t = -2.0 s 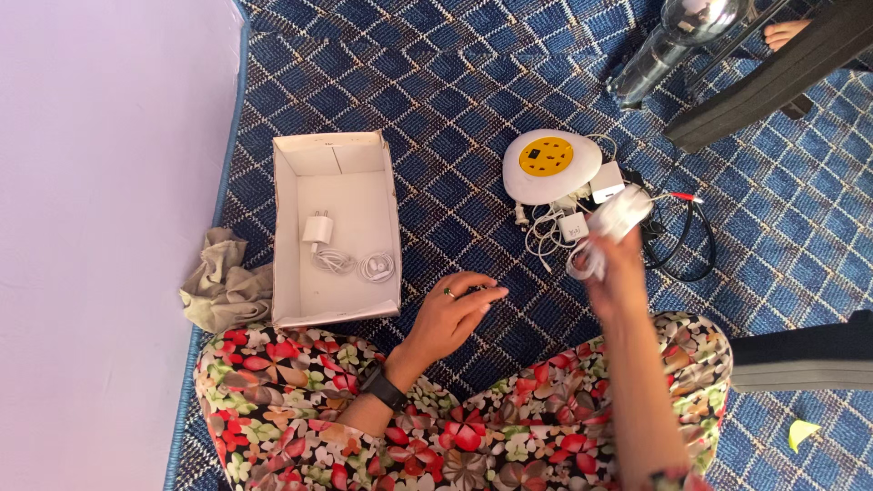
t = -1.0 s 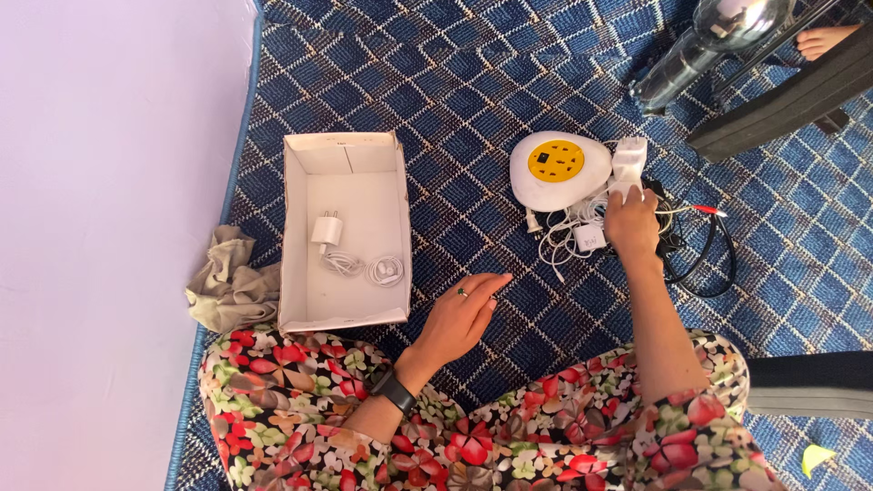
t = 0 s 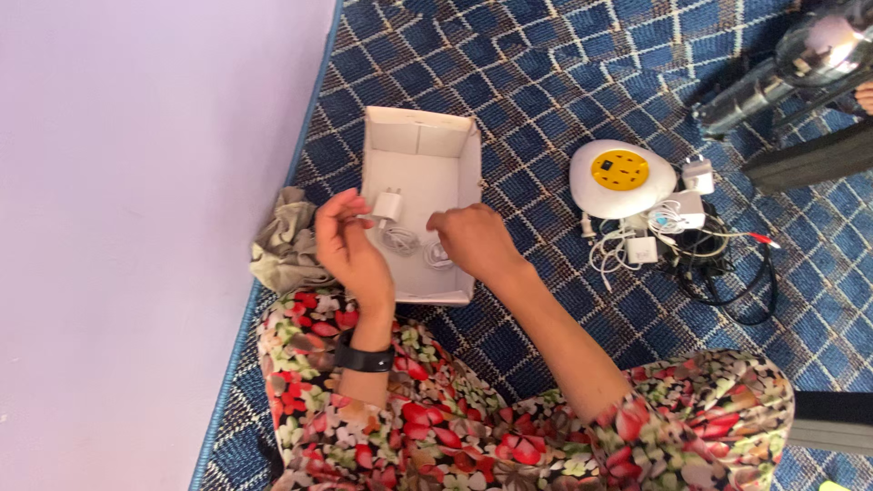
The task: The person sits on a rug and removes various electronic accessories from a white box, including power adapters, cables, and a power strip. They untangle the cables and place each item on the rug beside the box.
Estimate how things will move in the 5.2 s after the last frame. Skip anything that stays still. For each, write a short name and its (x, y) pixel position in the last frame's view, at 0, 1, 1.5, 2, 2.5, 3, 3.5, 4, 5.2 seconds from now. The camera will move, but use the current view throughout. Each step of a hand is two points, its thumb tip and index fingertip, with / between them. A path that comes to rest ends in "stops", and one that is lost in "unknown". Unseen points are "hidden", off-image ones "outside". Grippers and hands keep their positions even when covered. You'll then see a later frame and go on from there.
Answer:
white wired earphones: (438, 255) (459, 215) (469, 226) (476, 224) (491, 230) (500, 231) (501, 230) (499, 233) (511, 251)
left hand: (352, 222)/(352, 192) (434, 210)/(448, 199) (452, 220)/(463, 214) (456, 222)/(458, 216) (473, 230)/(474, 227) (479, 236)/(484, 228) (478, 233)/(484, 223) (475, 228)/(484, 220) (448, 225)/(450, 206)
right hand: (448, 230)/(436, 226) (469, 221)/(476, 216) (508, 227)/(486, 230) (508, 248)/(500, 247) (524, 236)/(493, 231) (516, 244)/(505, 237) (511, 250)/(528, 223) (532, 246)/(530, 234) (626, 264)/(615, 251)

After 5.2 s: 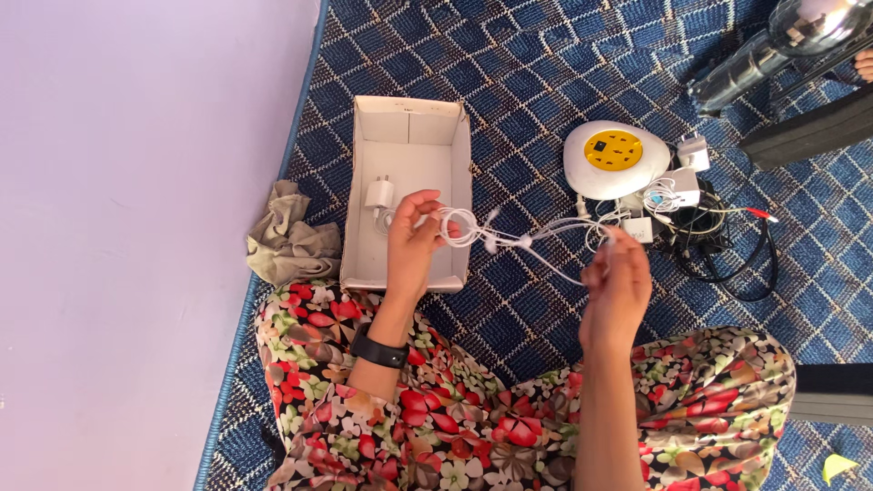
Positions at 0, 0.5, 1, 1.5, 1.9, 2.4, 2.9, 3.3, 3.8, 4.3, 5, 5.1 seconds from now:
white wired earphones: (502, 237) (513, 245) (524, 258) (521, 255) (561, 248) (562, 260) (552, 279) (547, 262) stops
left hand: (438, 214)/(439, 195) (493, 247)/(496, 220) (513, 257)/(520, 248) (500, 244)/(504, 247) (446, 214)/(458, 220) (499, 245)/(506, 230) (536, 270)/(537, 257) (513, 246)/(525, 249) (510, 245)/(522, 248) (505, 241)/(517, 246) (514, 249)/(526, 254) (511, 246)/(522, 254)
right hand: (616, 246)/(606, 233) (521, 265)/(524, 248) (535, 262)/(536, 250) (542, 259)/(550, 243) (628, 249)/(627, 240) (643, 253)/(641, 241) (599, 255)/(596, 235) (585, 256)/(598, 233) (546, 265)/(545, 260) (552, 264)/(544, 257) (574, 255)/(560, 256) (577, 255)/(564, 256)

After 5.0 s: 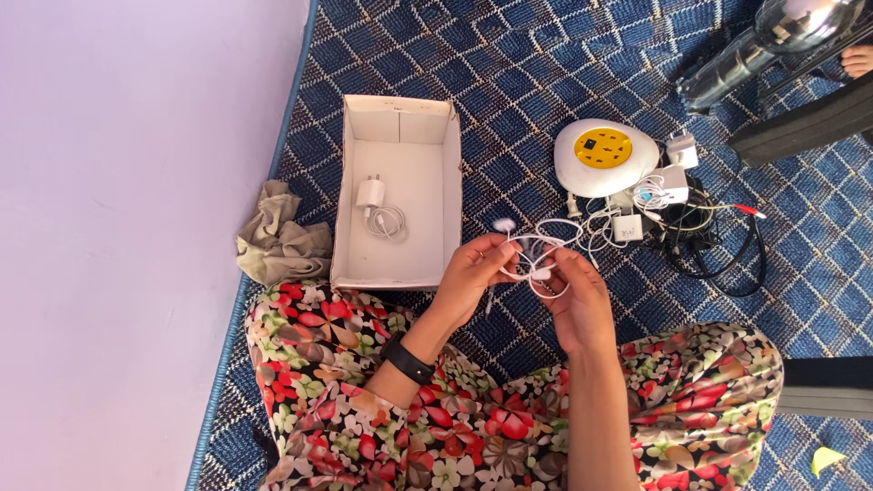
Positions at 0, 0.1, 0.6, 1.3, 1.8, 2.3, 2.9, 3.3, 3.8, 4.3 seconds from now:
white wired earphones: (536, 255) (537, 254) (522, 252) (512, 268) (514, 256) (516, 250) (520, 252) (528, 256) (522, 246) (514, 245)
left hand: (506, 248)/(518, 253) (503, 245)/(514, 252) (501, 242)/(507, 243) (501, 244)/(503, 244) (491, 236)/(497, 238) (497, 239)/(513, 226) (515, 259)/(527, 240) (525, 269)/(527, 258) (523, 267)/(530, 247) (472, 224)/(481, 224)
right hand: (566, 254)/(551, 254) (568, 254)/(556, 254) (535, 265)/(532, 260) (518, 291)/(517, 273) (532, 269)/(536, 257) (550, 259)/(554, 244) (546, 255)/(541, 249) (550, 254)/(552, 248) (538, 259)/(538, 257) (593, 257)/(584, 258)

